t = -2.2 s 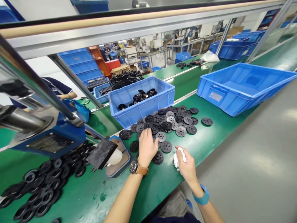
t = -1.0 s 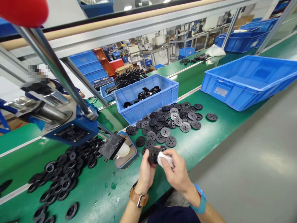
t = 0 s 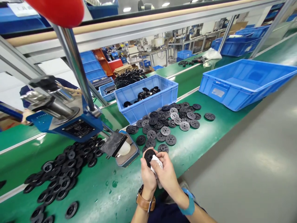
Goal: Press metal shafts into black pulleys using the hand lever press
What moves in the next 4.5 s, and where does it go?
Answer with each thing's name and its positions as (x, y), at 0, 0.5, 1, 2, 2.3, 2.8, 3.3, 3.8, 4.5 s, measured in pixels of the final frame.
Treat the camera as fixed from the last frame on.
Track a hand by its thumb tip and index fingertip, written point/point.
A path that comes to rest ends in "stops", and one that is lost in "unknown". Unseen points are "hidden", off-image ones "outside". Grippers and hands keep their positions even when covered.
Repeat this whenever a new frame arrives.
white cloth glove: (156, 163) (156, 162) (150, 166) (148, 168) (148, 172) (145, 172) (145, 167) (148, 176) (151, 160)
black perforated pulley disc: (150, 157) (149, 161) (148, 163) (146, 167) (147, 169) (148, 166) (146, 167) (146, 167) (151, 168)
left hand: (142, 156)/(151, 151) (140, 156)/(151, 153) (140, 156)/(151, 154) (138, 161)/(150, 159) (138, 161)/(150, 160) (139, 162)/(153, 165) (137, 162)/(151, 163) (132, 163)/(151, 161) (138, 161)/(153, 159)
right hand: (152, 160)/(156, 159) (155, 161)/(155, 166) (152, 164)/(151, 169) (152, 165)/(149, 166) (152, 167)/(149, 168) (148, 175)/(144, 175) (149, 169)/(145, 169) (153, 175)/(148, 173) (154, 161)/(149, 161)

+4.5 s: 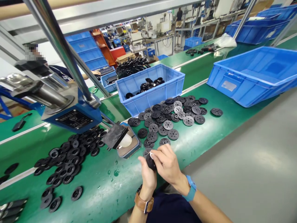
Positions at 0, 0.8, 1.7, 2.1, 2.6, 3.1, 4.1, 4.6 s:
white cloth glove: (152, 154) (190, 143) (191, 143) (189, 145) (167, 155) (160, 158) (158, 157) (160, 153)
black perforated pulley disc: hidden hidden hidden (172, 139) (163, 158) (161, 165) stops
left hand: (138, 154)/(154, 152) (185, 121)/(181, 118) (177, 110)/(181, 103) (173, 145)/(170, 127) (168, 162)/(166, 146) (157, 160)/(164, 154) (155, 160)/(162, 155) (155, 158)/(163, 153)
right hand: (155, 155)/(150, 155) (191, 136)/(188, 137) (193, 135)/(189, 137) (193, 134)/(189, 134) (168, 146)/(163, 141) (160, 151)/(155, 151) (159, 149)/(152, 150) (165, 145)/(156, 147)

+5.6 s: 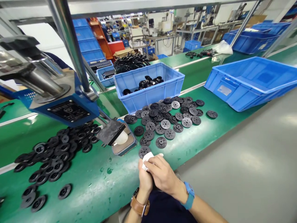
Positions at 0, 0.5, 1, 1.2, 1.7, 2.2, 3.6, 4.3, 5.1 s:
white cloth glove: (148, 160) (149, 158) (156, 157) (156, 154) (177, 143) (178, 142) (144, 159) (143, 162) (135, 169)
right hand: (150, 168)/(142, 164) (151, 166)/(143, 164) (156, 165)/(149, 160) (158, 159)/(151, 155) (181, 141)/(176, 140) (181, 141)/(176, 140) (146, 168)/(138, 163) (146, 168)/(138, 164) (136, 176)/(128, 172)

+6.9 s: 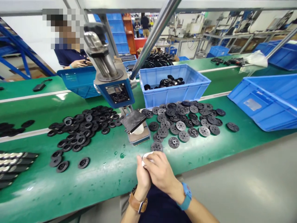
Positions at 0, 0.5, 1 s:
white cloth glove: (147, 158) (148, 162) (162, 132)
black perforated pulley disc: (145, 160) (144, 161) (131, 160)
left hand: (138, 154)/(149, 156) (134, 157)/(149, 157) (119, 154)/(136, 151)
right hand: (149, 162)/(143, 157) (148, 171)/(142, 164) (164, 130)/(159, 127)

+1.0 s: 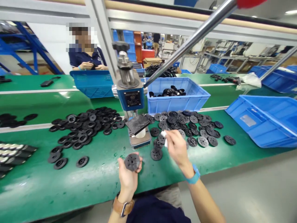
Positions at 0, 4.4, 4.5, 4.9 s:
white cloth glove: (165, 137) (158, 128) stops
black perforated pulley disc: (132, 162) hidden (150, 174) (153, 168)
metal shaft with white ends: hidden (58, 169) (87, 174) (131, 175)
left hand: (121, 154)/(138, 154) (53, 157)/(55, 160) (87, 162)/(86, 166) (132, 172)/(136, 160)

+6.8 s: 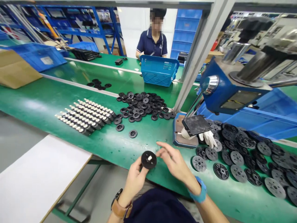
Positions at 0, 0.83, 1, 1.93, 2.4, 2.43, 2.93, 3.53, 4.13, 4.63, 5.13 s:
black perforated pulley disc: (149, 160) (160, 165) (172, 169) (180, 174) (186, 165) (186, 165) (194, 174) (188, 175) (195, 180) (203, 189) (199, 175)
metal shaft with white ends: (149, 159) (157, 166) (177, 172) (184, 177) (190, 177) (190, 177) (198, 177) (194, 179) (183, 177) (193, 185) (187, 173)
small black pulley wheel: (133, 134) (170, 168) (179, 172) (185, 178) (188, 169) (188, 169) (195, 177) (196, 179) (207, 183) (205, 191) (203, 176)
left hand: (152, 163)/(152, 158) (165, 169)/(164, 160) (173, 173)/(175, 164) (181, 178)/(181, 174) unknown
right hand: (157, 152)/(154, 143) (168, 172)/(168, 157) (176, 179)/(178, 164) (182, 185)/(186, 173) (179, 177)/(188, 153) (180, 178)/(187, 154) (189, 190)/(195, 167) (191, 188)/(195, 170) (211, 195)/(204, 162) (220, 180)/(194, 165) (231, 175)/(206, 153)

